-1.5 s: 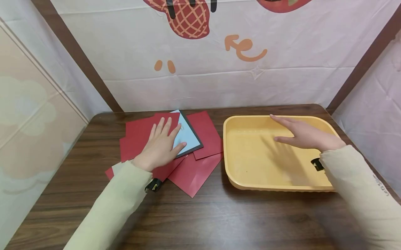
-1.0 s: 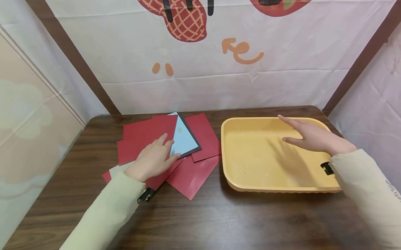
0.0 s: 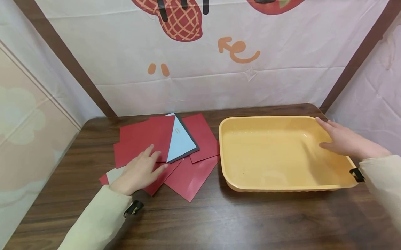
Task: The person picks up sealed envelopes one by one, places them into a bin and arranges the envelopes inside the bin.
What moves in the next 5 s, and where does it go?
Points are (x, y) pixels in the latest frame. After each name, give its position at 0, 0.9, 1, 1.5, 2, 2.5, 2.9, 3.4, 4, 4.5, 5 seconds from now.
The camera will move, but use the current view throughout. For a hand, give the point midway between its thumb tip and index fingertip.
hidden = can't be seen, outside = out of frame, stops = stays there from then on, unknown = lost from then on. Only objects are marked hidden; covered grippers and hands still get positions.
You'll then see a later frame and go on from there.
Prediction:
red envelope: (157, 138) (157, 138) (157, 138) (157, 138) (157, 138) (157, 138) (157, 138) (157, 142) (166, 156) stops
left hand: (155, 162) (149, 167) (149, 167) (146, 168) (145, 168) (146, 166) (147, 163) (152, 169) (164, 189) (165, 194) (160, 164)
right hand: (309, 131) (325, 139) (325, 139) (329, 143) (327, 145) stops

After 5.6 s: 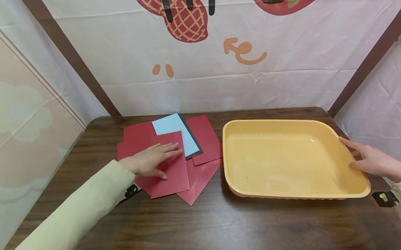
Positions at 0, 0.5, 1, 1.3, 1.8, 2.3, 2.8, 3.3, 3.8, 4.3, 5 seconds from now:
red envelope: (169, 161) (169, 162) (167, 164) (165, 166) (159, 173) (151, 177) (150, 181) stops
left hand: (166, 164) (166, 168) (168, 170) (168, 171) (165, 173) (153, 174) (156, 175) (153, 177) (129, 171) (123, 178) (116, 177)

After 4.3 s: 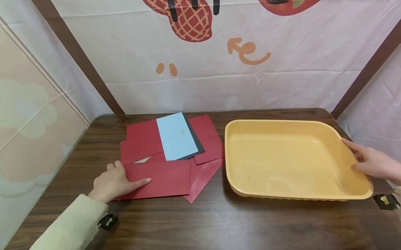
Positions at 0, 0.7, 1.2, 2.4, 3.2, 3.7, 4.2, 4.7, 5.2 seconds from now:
red envelope: (154, 178) (153, 179) (152, 180) (160, 168) (168, 160) (189, 157) (216, 153) (240, 155) (261, 158)
left hand: (125, 175) (120, 175) (116, 172) (119, 151) (126, 145) (146, 141) (171, 140) (197, 144) (219, 146)

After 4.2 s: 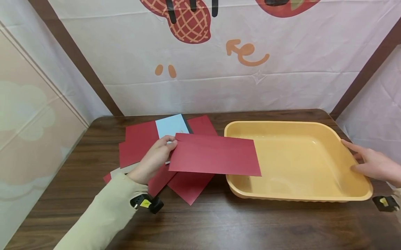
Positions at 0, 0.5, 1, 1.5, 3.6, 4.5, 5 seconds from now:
red envelope: (215, 155) (240, 157) (260, 160) (263, 163) (270, 170) stops
left hand: (170, 142) (196, 146) (218, 147) (228, 146) (235, 166) (236, 156) (238, 148)

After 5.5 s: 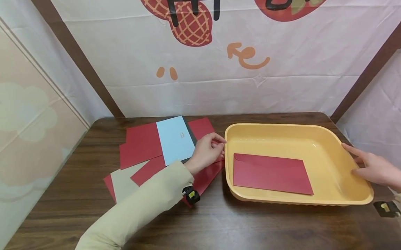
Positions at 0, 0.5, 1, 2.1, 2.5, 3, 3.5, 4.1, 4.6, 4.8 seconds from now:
light blue envelope: (176, 140) (176, 140) (177, 138) (176, 143) (173, 148) (173, 151) stops
left hand: (217, 144) (196, 153) (179, 148) (177, 154) (184, 154) (188, 150) (188, 149) (174, 147) (149, 147) (146, 150)

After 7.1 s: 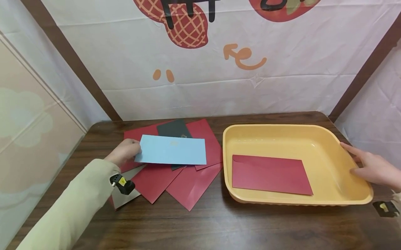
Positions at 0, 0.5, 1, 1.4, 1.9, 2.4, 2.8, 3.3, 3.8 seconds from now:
light blue envelope: (172, 150) (180, 148) (188, 145) (202, 147) (219, 149) (241, 150) (257, 154) (269, 156) (270, 161)

